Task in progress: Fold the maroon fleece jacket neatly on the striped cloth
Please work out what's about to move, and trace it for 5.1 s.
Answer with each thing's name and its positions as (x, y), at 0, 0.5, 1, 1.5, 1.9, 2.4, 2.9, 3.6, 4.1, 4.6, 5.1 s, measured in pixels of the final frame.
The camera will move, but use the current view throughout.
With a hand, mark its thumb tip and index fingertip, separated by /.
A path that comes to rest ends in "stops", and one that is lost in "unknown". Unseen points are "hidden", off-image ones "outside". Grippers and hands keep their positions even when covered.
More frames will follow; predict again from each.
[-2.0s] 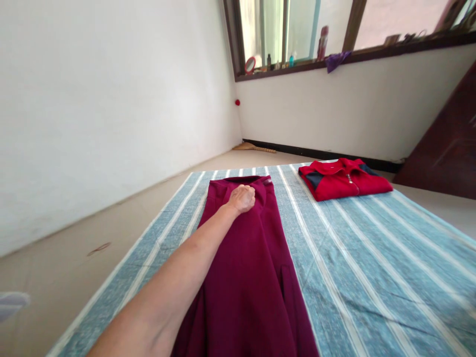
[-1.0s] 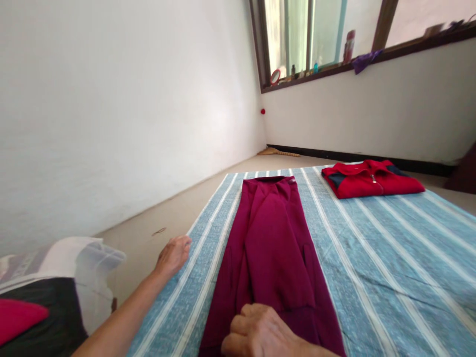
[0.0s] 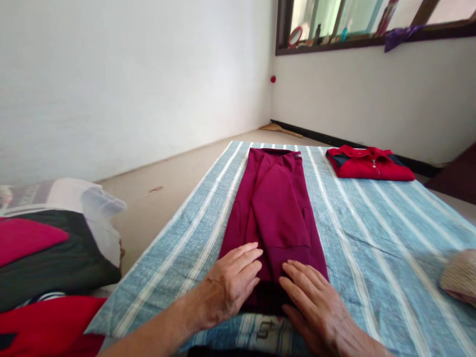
maroon fleece jacket: (274, 216) (274, 215) (274, 217) (273, 217) (273, 218) (274, 214) (279, 205) (281, 202) (277, 207) (272, 216) (272, 218)
left hand: (256, 278)/(266, 270) (249, 309)/(267, 276) (236, 312)/(267, 277) (233, 318)/(269, 279) (246, 296)/(267, 276) (244, 284)/(269, 269) (249, 266)/(269, 260) (248, 264)/(273, 255) (244, 272)/(270, 262) (278, 238)/(290, 225) (289, 237)/(293, 222)
right hand: (291, 301)/(279, 283) (297, 306)/(275, 285) (288, 311)/(269, 292) (296, 313)/(272, 290) (291, 309)/(268, 280) (278, 305)/(270, 272) (273, 279)/(270, 256) (275, 265)/(272, 254) (271, 271)/(269, 259) (270, 277)/(264, 262) (271, 282)/(263, 265)

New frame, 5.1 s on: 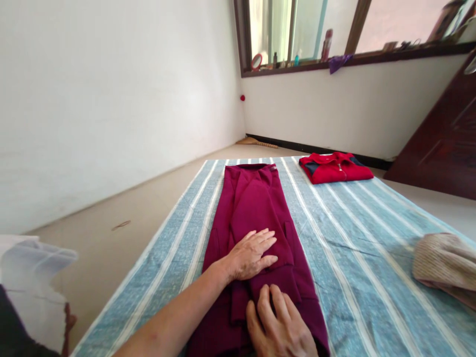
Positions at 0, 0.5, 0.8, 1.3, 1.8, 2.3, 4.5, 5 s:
maroon fleece jacket: (255, 243) (255, 242) (255, 242) (255, 244) (255, 243) (255, 240) (251, 213) (252, 213)
left hand: (276, 260)/(279, 242) (276, 260)/(279, 242) (276, 261)/(279, 242) (276, 261)/(279, 242) (277, 261)/(279, 242) (281, 244)/(282, 227) (220, 192)/(243, 208) (228, 218)/(234, 214)
right hand: (261, 327)/(250, 304) (262, 324)/(251, 305) (262, 324)/(250, 305) (263, 326)/(251, 307) (261, 324)/(250, 304) (263, 300)/(254, 291) (255, 213)/(257, 213) (252, 211)/(253, 212)

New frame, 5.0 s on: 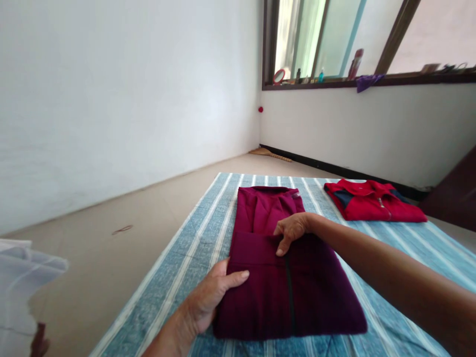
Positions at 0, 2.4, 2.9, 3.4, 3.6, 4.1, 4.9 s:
maroon fleece jacket: (281, 263) (283, 288) (291, 262) (285, 264) (285, 266) (284, 261) (276, 254)
left hand: (252, 274)/(256, 257) outside/(246, 350) (237, 322)/(236, 294) (228, 337)/(226, 291) (227, 340)/(227, 293) (253, 289)/(255, 269) (289, 271)/(278, 240)

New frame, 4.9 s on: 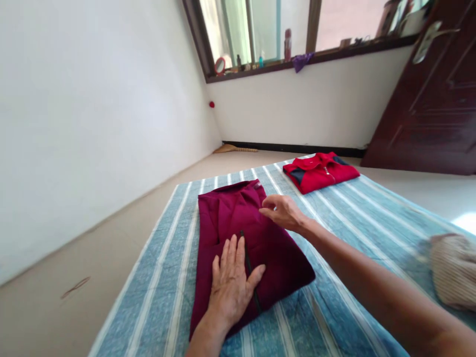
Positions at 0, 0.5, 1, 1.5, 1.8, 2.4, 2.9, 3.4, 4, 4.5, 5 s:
maroon fleece jacket: (245, 253) (250, 241) (253, 236) (254, 238) (251, 250) (253, 255) (251, 250) (251, 252) (249, 256) (246, 260) (245, 258)
left hand: (257, 265)/(243, 240) (246, 260)/(238, 234) (247, 262)/(242, 234) (251, 264)/(243, 235) (261, 269)/(246, 241) (243, 287)/(232, 256) (233, 344)/(228, 278) (184, 336)/(198, 291) (193, 300)/(203, 269) (190, 287)/(206, 263) (191, 278)/(209, 260)
right hand: (261, 214)/(263, 215) (315, 271)/(300, 263) (314, 285)/(302, 274) (313, 287)/(314, 288) (312, 297)/(307, 297) (294, 247)/(295, 243) (267, 253)/(260, 238) (316, 255)/(290, 239) (307, 258)/(285, 237) (295, 252)/(271, 241) (289, 255)/(270, 236)

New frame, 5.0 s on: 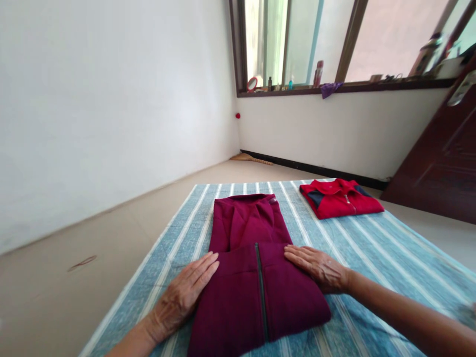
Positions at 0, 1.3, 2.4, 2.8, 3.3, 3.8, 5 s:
maroon fleece jacket: (254, 273) (256, 271) (256, 245) stops
left hand: (200, 281)/(221, 266) (216, 279)/(227, 265) (224, 245)/(222, 257) (222, 248)/(226, 244) (224, 246)/(224, 250) (263, 226)/(254, 213) (227, 217)/(221, 223)
right hand: (301, 281)/(284, 255) (298, 273)/(286, 254) (289, 241)/(288, 251) (286, 237)/(284, 242) (286, 235)/(284, 243) (286, 233)/(285, 242) (280, 214)/(286, 219)

